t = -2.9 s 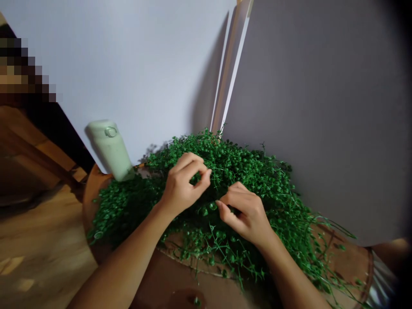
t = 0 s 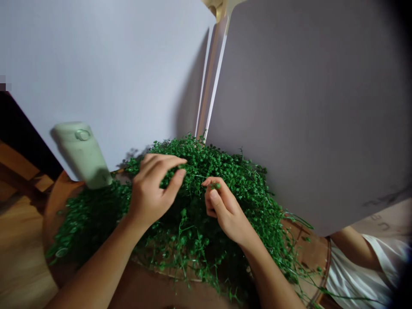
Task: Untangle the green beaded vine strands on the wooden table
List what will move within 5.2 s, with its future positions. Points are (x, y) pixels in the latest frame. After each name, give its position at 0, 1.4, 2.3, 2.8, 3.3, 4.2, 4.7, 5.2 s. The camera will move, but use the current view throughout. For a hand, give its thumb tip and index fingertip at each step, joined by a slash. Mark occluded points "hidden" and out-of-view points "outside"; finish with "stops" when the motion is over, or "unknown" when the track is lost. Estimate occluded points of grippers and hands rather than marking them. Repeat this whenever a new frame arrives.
green beaded vine strand: (191, 235) (186, 229) (193, 237) (192, 237) (191, 238) (202, 236) (195, 227) (195, 235)
left hand: (182, 170)/(188, 165) (175, 166)/(182, 161) (210, 202)/(212, 189) (207, 196)/(210, 192) (205, 192)/(207, 192) (197, 182)/(197, 188) (161, 161)/(169, 158) (207, 201)/(213, 191)
right hand: (210, 190)/(201, 187) (205, 193)/(194, 195) (205, 194)/(212, 201) (207, 193)/(210, 201) (208, 194)/(210, 191) (202, 195)/(198, 196) (212, 188)/(204, 191) (207, 197)/(209, 212)

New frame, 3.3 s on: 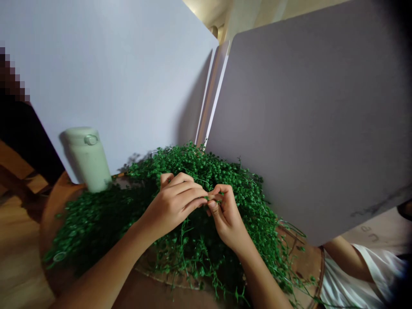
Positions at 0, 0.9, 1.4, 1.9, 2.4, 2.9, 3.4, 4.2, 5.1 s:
green beaded vine strand: (192, 242) (203, 241) (195, 233) (196, 240) (197, 245) (201, 244) (205, 243) (196, 242) (193, 238)
left hand: (206, 198)/(208, 198) (199, 189)/(199, 194) (166, 168)/(175, 166) (208, 206)/(214, 198) (203, 205)/(212, 207) (203, 198)/(205, 201) (203, 202)/(219, 198) (169, 170)/(180, 158) (182, 177)/(190, 167)
right hand: (209, 200)/(210, 198) (203, 201)/(199, 202) (213, 195)/(204, 198) (208, 203)/(209, 218) (210, 210)/(199, 214) (206, 200)/(202, 211) (205, 201)/(203, 211) (201, 206)/(194, 210) (209, 200)/(199, 186)

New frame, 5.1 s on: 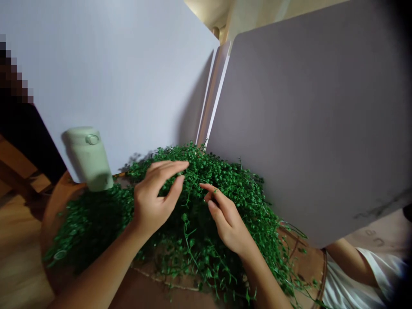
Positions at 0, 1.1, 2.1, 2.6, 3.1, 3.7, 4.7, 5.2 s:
green beaded vine strand: (193, 239) (216, 237) (279, 113) outside outside (258, 140) (220, 206) (200, 200)
left hand: (182, 177)/(190, 166) (203, 220)/(198, 212) (188, 185)/(193, 171) (186, 183)/(192, 171) (181, 180)/(188, 173) (182, 189)/(193, 179) (203, 177)/(198, 186) (174, 167)/(182, 172)
right hand: (209, 200)/(199, 186) (244, 189)/(229, 184) outside/(293, 14) unknown

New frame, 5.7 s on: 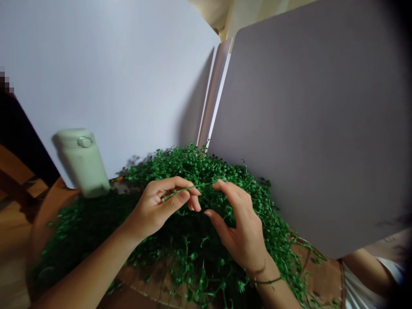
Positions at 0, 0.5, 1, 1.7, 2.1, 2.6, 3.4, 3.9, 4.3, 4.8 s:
green beaded vine strand: (203, 227) (201, 240) (204, 239) (211, 242) (212, 245) (207, 242) (214, 247) (215, 252) (214, 250) (216, 249)
left hand: (191, 194)/(198, 195) (210, 219)/(203, 224) (205, 209)/(198, 224) (205, 210)/(206, 220) (210, 216)/(214, 216) (203, 207)/(211, 205) (206, 211)/(215, 210) (209, 217)/(216, 216) (165, 170)/(175, 164) (220, 225)/(220, 203)
right hand: (210, 210)/(216, 184) (204, 223)/(202, 203) (211, 218)/(209, 210) (220, 216)/(221, 222) (211, 221)/(212, 222) (216, 214)/(208, 209) (226, 211)/(214, 211) (210, 218)/(211, 222) (236, 195)/(227, 184) (247, 191)/(230, 177)

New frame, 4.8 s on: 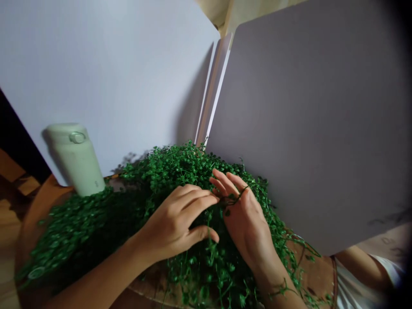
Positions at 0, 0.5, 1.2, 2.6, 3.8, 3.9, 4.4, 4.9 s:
green beaded vine strand: (212, 247) (204, 247) (217, 256) (218, 249) (213, 246) (212, 246) (215, 259) (213, 240)
left hand: (217, 223)/(217, 201) (210, 211)/(212, 213) (210, 215)/(216, 206) (215, 218)/(207, 207) (209, 207)/(207, 209) (210, 209)/(206, 211) (220, 234)/(222, 236) (205, 198)/(203, 201)
right hand: (244, 189)/(227, 175) (214, 204)/(208, 204) (224, 204)/(229, 216) (215, 196)/(211, 196) (216, 203)/(210, 199) (220, 205)/(212, 202) (248, 206)/(230, 223) (222, 195)/(223, 177)

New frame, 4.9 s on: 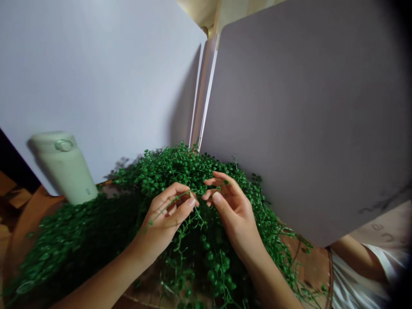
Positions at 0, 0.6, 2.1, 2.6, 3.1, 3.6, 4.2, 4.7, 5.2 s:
green beaded vine strand: (203, 240) (203, 244) (195, 235) (211, 241) (213, 256) (211, 250) (217, 257) (214, 253) (205, 247)
left hand: (195, 198)/(193, 202) (203, 214)/(202, 221) (181, 184)/(179, 187) (202, 208)/(198, 213) (212, 225)/(208, 236) (211, 219)/(205, 228) (212, 237)/(210, 245) (208, 234)/(206, 242) (198, 210)/(197, 214)
right hand: (211, 194)/(212, 176) (221, 196)/(212, 216) (199, 202)/(203, 179) (220, 194)/(215, 194) (247, 189)/(238, 200) (244, 181)/(239, 183) (253, 180)/(257, 192) (258, 173)/(235, 172) (239, 183)/(230, 178)

